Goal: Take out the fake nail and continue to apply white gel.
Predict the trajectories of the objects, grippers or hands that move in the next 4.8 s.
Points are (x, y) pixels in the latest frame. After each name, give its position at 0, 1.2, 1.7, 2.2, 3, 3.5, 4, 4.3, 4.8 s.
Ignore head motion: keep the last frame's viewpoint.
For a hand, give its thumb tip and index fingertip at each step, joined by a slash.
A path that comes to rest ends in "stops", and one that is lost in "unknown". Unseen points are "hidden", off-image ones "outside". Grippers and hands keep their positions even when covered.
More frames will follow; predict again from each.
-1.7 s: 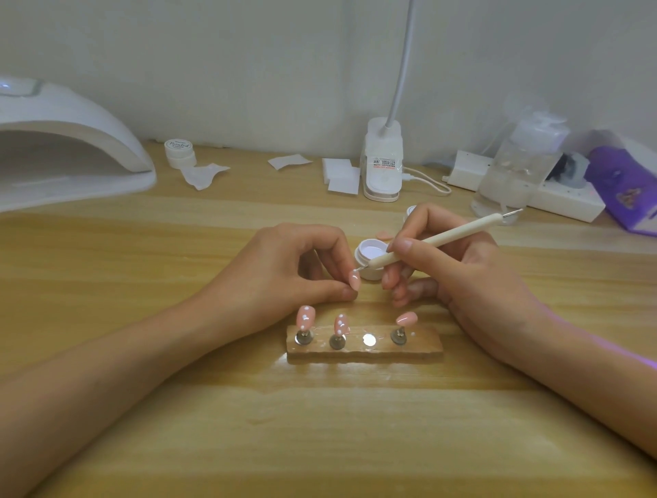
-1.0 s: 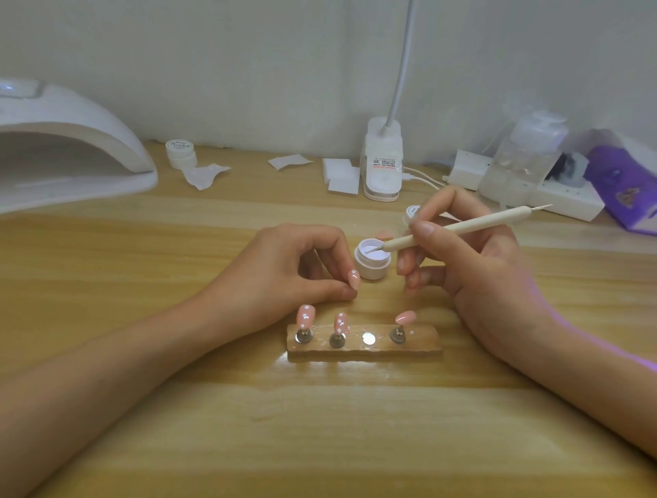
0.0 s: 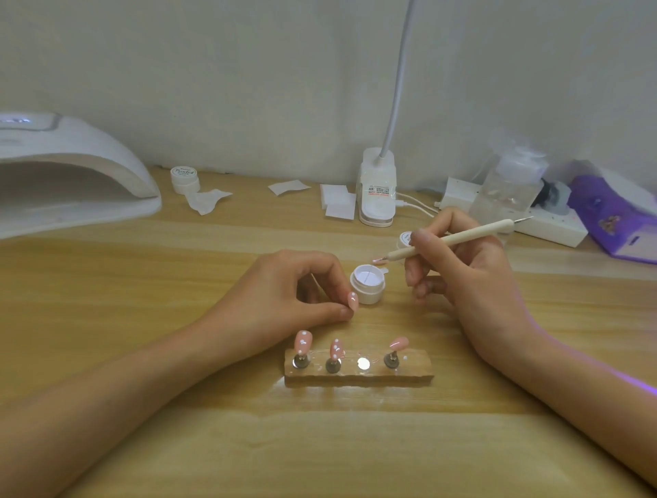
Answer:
cream double-ended dotting pen: (451, 240) (431, 257) (426, 260) (430, 258) (428, 263) (426, 264) (426, 263) (426, 264) (443, 259)
right hand: (410, 232)/(422, 250) (383, 260)/(403, 277) (381, 265)/(393, 280) (386, 260)/(400, 277) (383, 269)/(396, 285) (379, 272)/(394, 285) (379, 272)/(391, 285) (378, 271)/(391, 286) (394, 259)/(409, 275)

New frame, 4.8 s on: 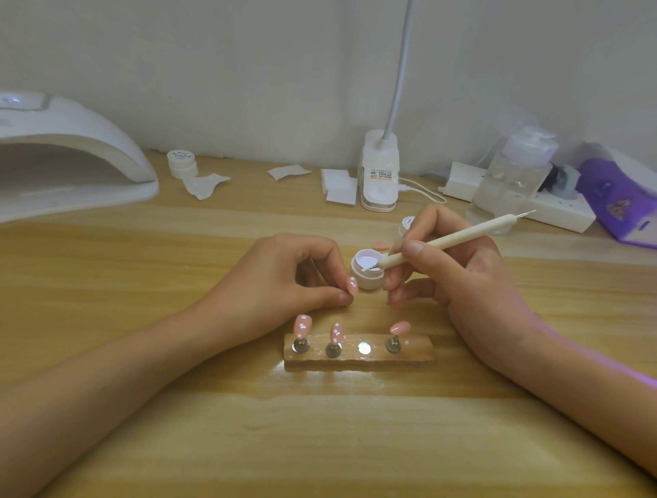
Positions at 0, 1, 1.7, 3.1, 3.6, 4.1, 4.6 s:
cream double-ended dotting pen: (448, 241) (429, 252) (439, 246) (452, 235) (467, 230) (462, 232) (468, 226)
pink fake nail on metal stand: (352, 285) (352, 285) (352, 285) (351, 288) (380, 334) (363, 332) hidden
left hand: (356, 300)/(351, 294) (357, 300)/(351, 293) (356, 301)/(351, 295) (352, 304)/(352, 296) (391, 353)/(379, 347) (369, 347)/(368, 340) (417, 341)/(404, 327)
right hand: (397, 243)/(412, 258) (376, 261)/(392, 275) (390, 250)/(405, 268) (403, 232)/(417, 251) (422, 225)/(437, 247) (420, 227)/(436, 248) (427, 219)/(440, 237)

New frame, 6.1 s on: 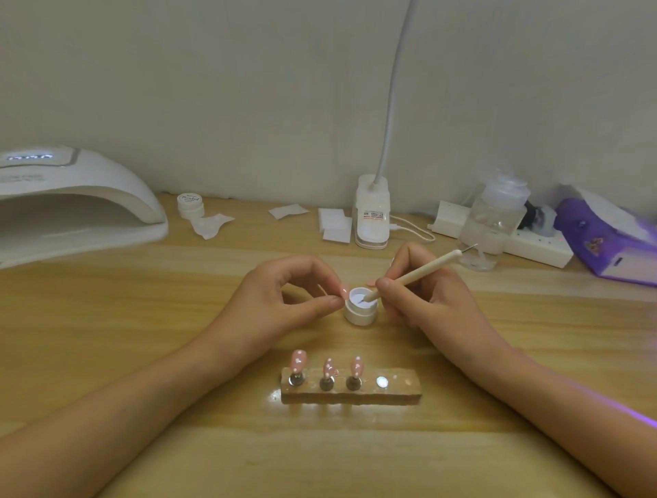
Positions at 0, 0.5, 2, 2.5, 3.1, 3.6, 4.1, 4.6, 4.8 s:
cream double-ended dotting pen: (416, 274) (437, 266) (412, 292) (412, 292) (412, 292) (412, 293) (419, 290) (422, 278) (419, 279)
pink fake nail on metal stand: (344, 294) (347, 319) stops
left hand: (344, 301)/(343, 300) (343, 328)/(346, 324) stops
right hand: (374, 280)/(392, 291) (392, 260)/(406, 273) (367, 292)/(379, 305) (366, 295)/(378, 306) (364, 295)/(377, 306) (367, 296)/(377, 306) (375, 290)/(384, 303) (380, 275)/(400, 288) (377, 278)/(398, 290)

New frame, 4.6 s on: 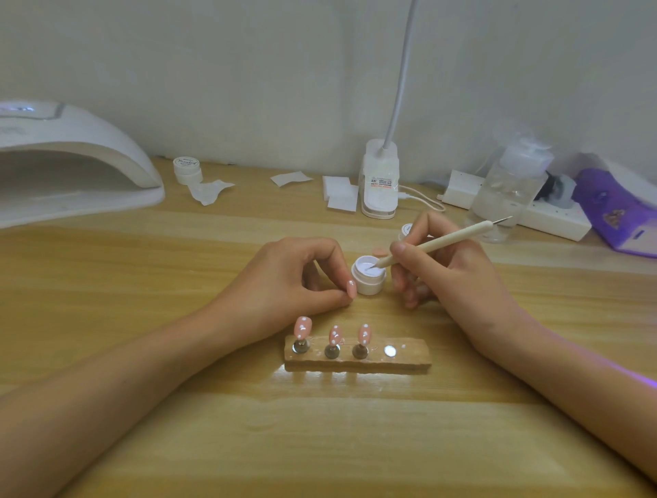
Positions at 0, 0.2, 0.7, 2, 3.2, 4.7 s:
cream double-ended dotting pen: (435, 244) (432, 246) (450, 237) (434, 247) (462, 230) (429, 255)
right hand: (389, 242)/(411, 255) (386, 245)/(408, 258) (405, 227)/(420, 245) (386, 245)/(403, 261) (426, 216)/(427, 236) (386, 251)/(395, 269)

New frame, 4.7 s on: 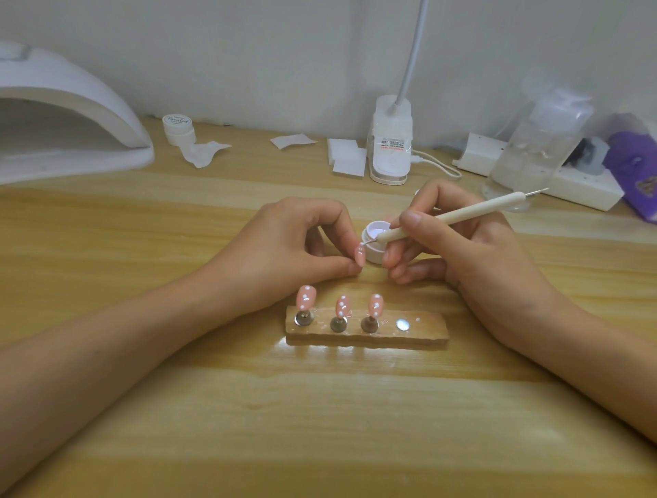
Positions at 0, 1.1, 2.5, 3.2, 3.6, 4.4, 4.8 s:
cream double-ended dotting pen: (452, 218) (476, 203) (511, 190) (503, 189) (466, 214) (452, 225) (451, 226)
right hand: (402, 214)/(411, 234) (426, 187)/(429, 210) (461, 172)/(462, 194) (458, 171)/(457, 195) (417, 203)/(427, 227) (390, 223)/(407, 243) (391, 225)/(408, 244)

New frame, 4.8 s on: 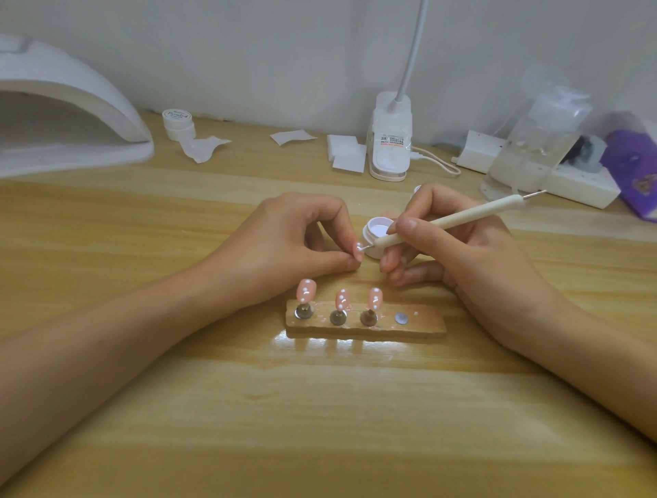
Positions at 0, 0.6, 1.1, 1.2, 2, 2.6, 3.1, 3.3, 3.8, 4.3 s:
cream double-ended dotting pen: (450, 221) (466, 213) (466, 214) (460, 218) (449, 226) (467, 216) (455, 219) (452, 220) (448, 221) (470, 212)
right hand: (391, 220)/(407, 239) (411, 204)/(426, 224) (407, 207)/(421, 225) (401, 215)/(417, 233) (391, 228)/(402, 243) (407, 211)/(420, 231) (398, 216)/(410, 236) (395, 217)/(406, 236) (391, 220)/(402, 236) (418, 201)/(420, 220)

